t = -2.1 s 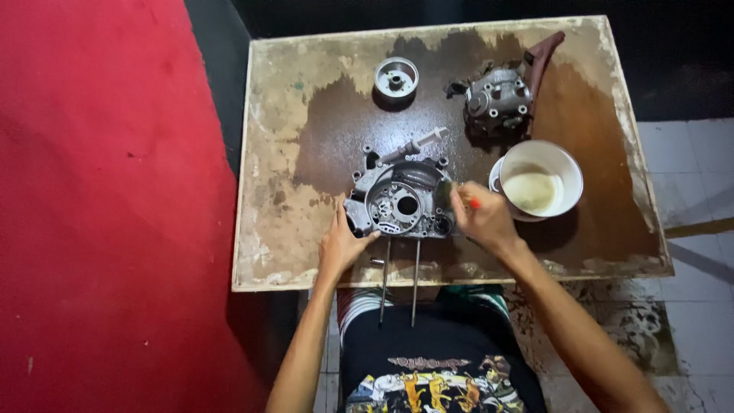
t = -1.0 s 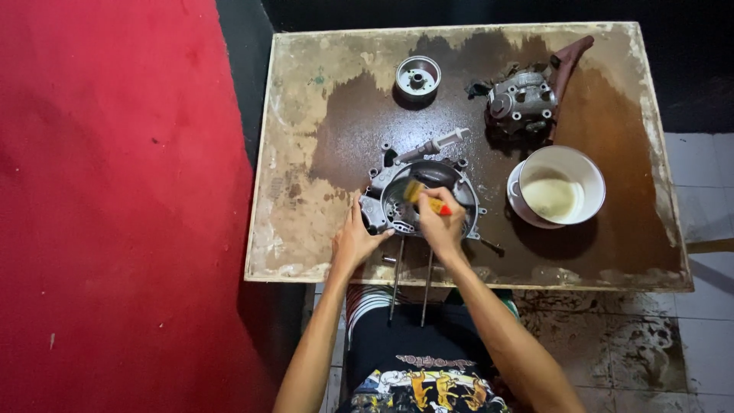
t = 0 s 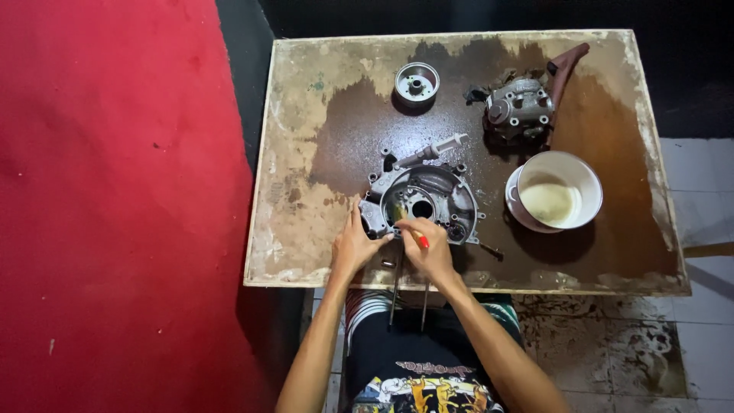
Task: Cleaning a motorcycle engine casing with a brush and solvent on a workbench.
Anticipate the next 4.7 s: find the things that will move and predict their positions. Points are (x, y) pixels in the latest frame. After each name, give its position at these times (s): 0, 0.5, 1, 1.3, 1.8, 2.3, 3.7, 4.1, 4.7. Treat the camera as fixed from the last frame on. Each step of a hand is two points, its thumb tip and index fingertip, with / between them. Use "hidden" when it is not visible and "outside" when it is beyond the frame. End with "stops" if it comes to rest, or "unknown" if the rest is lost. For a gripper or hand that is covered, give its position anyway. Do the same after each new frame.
paintbrush with yellow handle and red tip: (409, 227) (438, 207) (420, 222) (417, 223) (446, 188) (418, 215) (442, 203) (452, 205) (452, 215)
right hand: (404, 229)/(398, 223) (438, 205)/(437, 193) (421, 227)/(413, 219) (414, 226)/(409, 216) (446, 184)/(439, 180) (417, 218)/(409, 216) (445, 209)/(437, 202) (450, 206)/(447, 203) (448, 217)/(446, 215)

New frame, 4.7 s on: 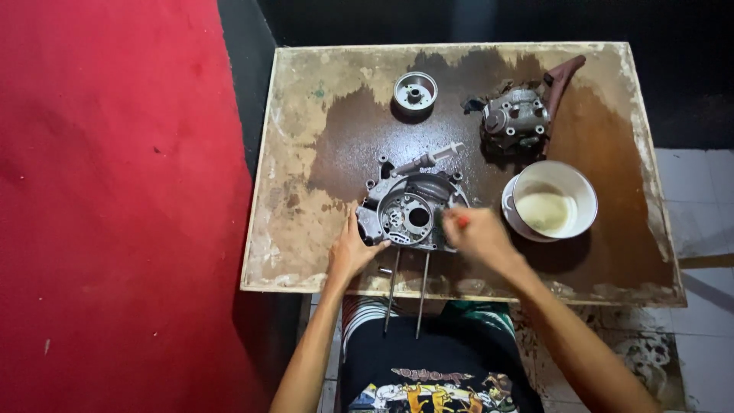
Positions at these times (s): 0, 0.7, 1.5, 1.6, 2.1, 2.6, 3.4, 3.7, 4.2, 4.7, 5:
paintbrush with yellow handle and red tip: (452, 219) (486, 201) (427, 186) (408, 201) (397, 188) (397, 198) (384, 231) (389, 230) (410, 199) (429, 217) (420, 213)
right hand: (448, 221)/(446, 219) (488, 201)/(486, 194) (423, 186)/(421, 178) (410, 200)/(407, 194) (392, 193)/(386, 183) (392, 208)/(381, 200) (390, 229)/(379, 226) (398, 227)/(387, 226) (407, 212)/(399, 201) (418, 222)/(413, 215) (414, 213)/(410, 205)

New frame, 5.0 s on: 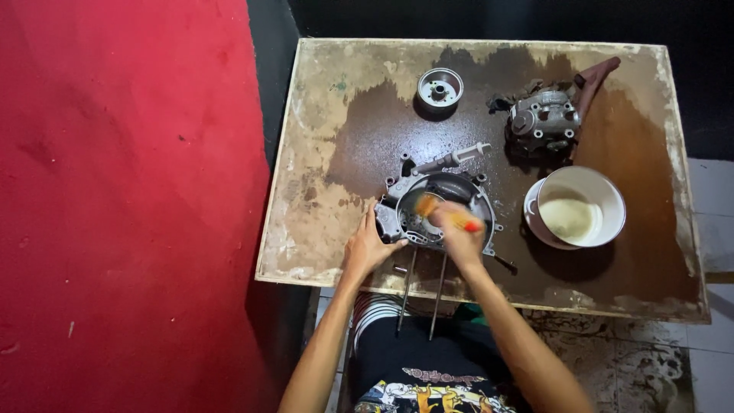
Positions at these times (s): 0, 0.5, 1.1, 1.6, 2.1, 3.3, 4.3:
paintbrush with yellow handle and red tip: (443, 213) (440, 207) (455, 207) (441, 221) (458, 205) (436, 214) (426, 213)
right hand: (436, 213)/(432, 204) (446, 208)/(444, 199) (449, 206)/(447, 196) (437, 217)/(432, 210) (452, 203)/(450, 194) (432, 212)/(426, 205) (424, 213)/(418, 206)

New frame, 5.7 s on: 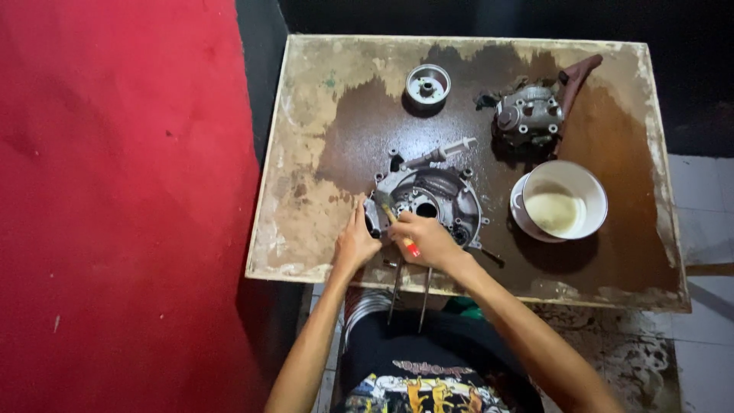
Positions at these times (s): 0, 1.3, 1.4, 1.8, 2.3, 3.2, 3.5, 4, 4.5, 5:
paintbrush with yellow handle and red tip: (396, 224) (423, 189) (406, 217) (397, 227) (421, 207) (412, 211) (419, 208) (395, 226) (421, 190) (391, 226)
left hand: (390, 238)/(357, 195) (394, 242)/(358, 200) (394, 244)/(359, 200) (392, 242)/(359, 198) (393, 243)/(356, 199) (398, 241)/(361, 198) (396, 240)/(360, 196) (386, 234)/(359, 202) (391, 227)/(357, 198) (383, 238)/(349, 209)
right hand: (403, 237)/(397, 229) (418, 202)/(412, 194) (407, 217)/(399, 202) (403, 233)/(400, 224) (413, 212)/(411, 209) (417, 206)/(418, 204) (420, 208)/(418, 202) (396, 226)/(391, 222) (413, 201)/(412, 199) (393, 228)/(388, 220)

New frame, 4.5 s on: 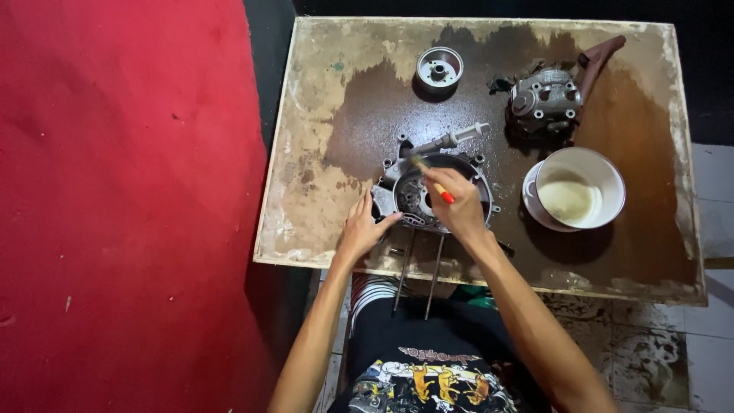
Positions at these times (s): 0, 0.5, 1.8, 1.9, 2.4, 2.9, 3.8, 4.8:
paintbrush with yellow handle and red tip: (430, 178) (399, 214) (385, 214) (383, 229) (386, 208) (393, 226) (406, 229) (431, 205)
left hand: (399, 216)/(364, 186) (391, 226)/(357, 196) (389, 240)/(370, 206) (387, 242)/(366, 207) (390, 252)/(382, 244) (384, 245)/(352, 218) (386, 247)/(355, 219) (392, 242)/(362, 203)
right hand: (421, 188)/(421, 187) (401, 216)/(396, 208) (384, 221)/(381, 214) (385, 231)/(381, 225) (383, 223)/(380, 218) (389, 230)/(385, 226) (407, 226)/(403, 223) (431, 201)/(433, 195)

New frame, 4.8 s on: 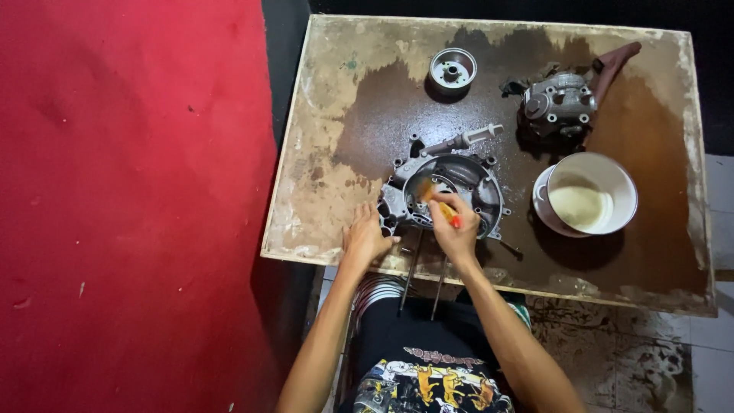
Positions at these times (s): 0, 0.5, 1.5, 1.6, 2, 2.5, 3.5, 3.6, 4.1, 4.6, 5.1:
paintbrush with yellow handle and red tip: (438, 204) (452, 199) (427, 208) (450, 191) (453, 191) (420, 211) (414, 206) (433, 195) (459, 173) (415, 207) (433, 186)
left hand: (398, 241)/(368, 201) (401, 227)/(373, 206) (402, 226)/(376, 208) (401, 226)/(375, 206) (401, 225)/(378, 213) (400, 227)/(381, 220) (396, 226)/(379, 206) (401, 225)/(375, 207) (403, 226)/(375, 207) (391, 227)/(377, 210) (400, 228)/(380, 207)
right hand: (439, 200)/(440, 195) (444, 198)/(443, 191) (422, 210)/(418, 204) (445, 193)/(443, 184) (449, 194)/(442, 187) (420, 223)/(410, 219) (412, 219)/(404, 211) (432, 200)/(424, 192) (452, 181)/(449, 174) (417, 220)/(407, 214) (436, 195)/(427, 188)

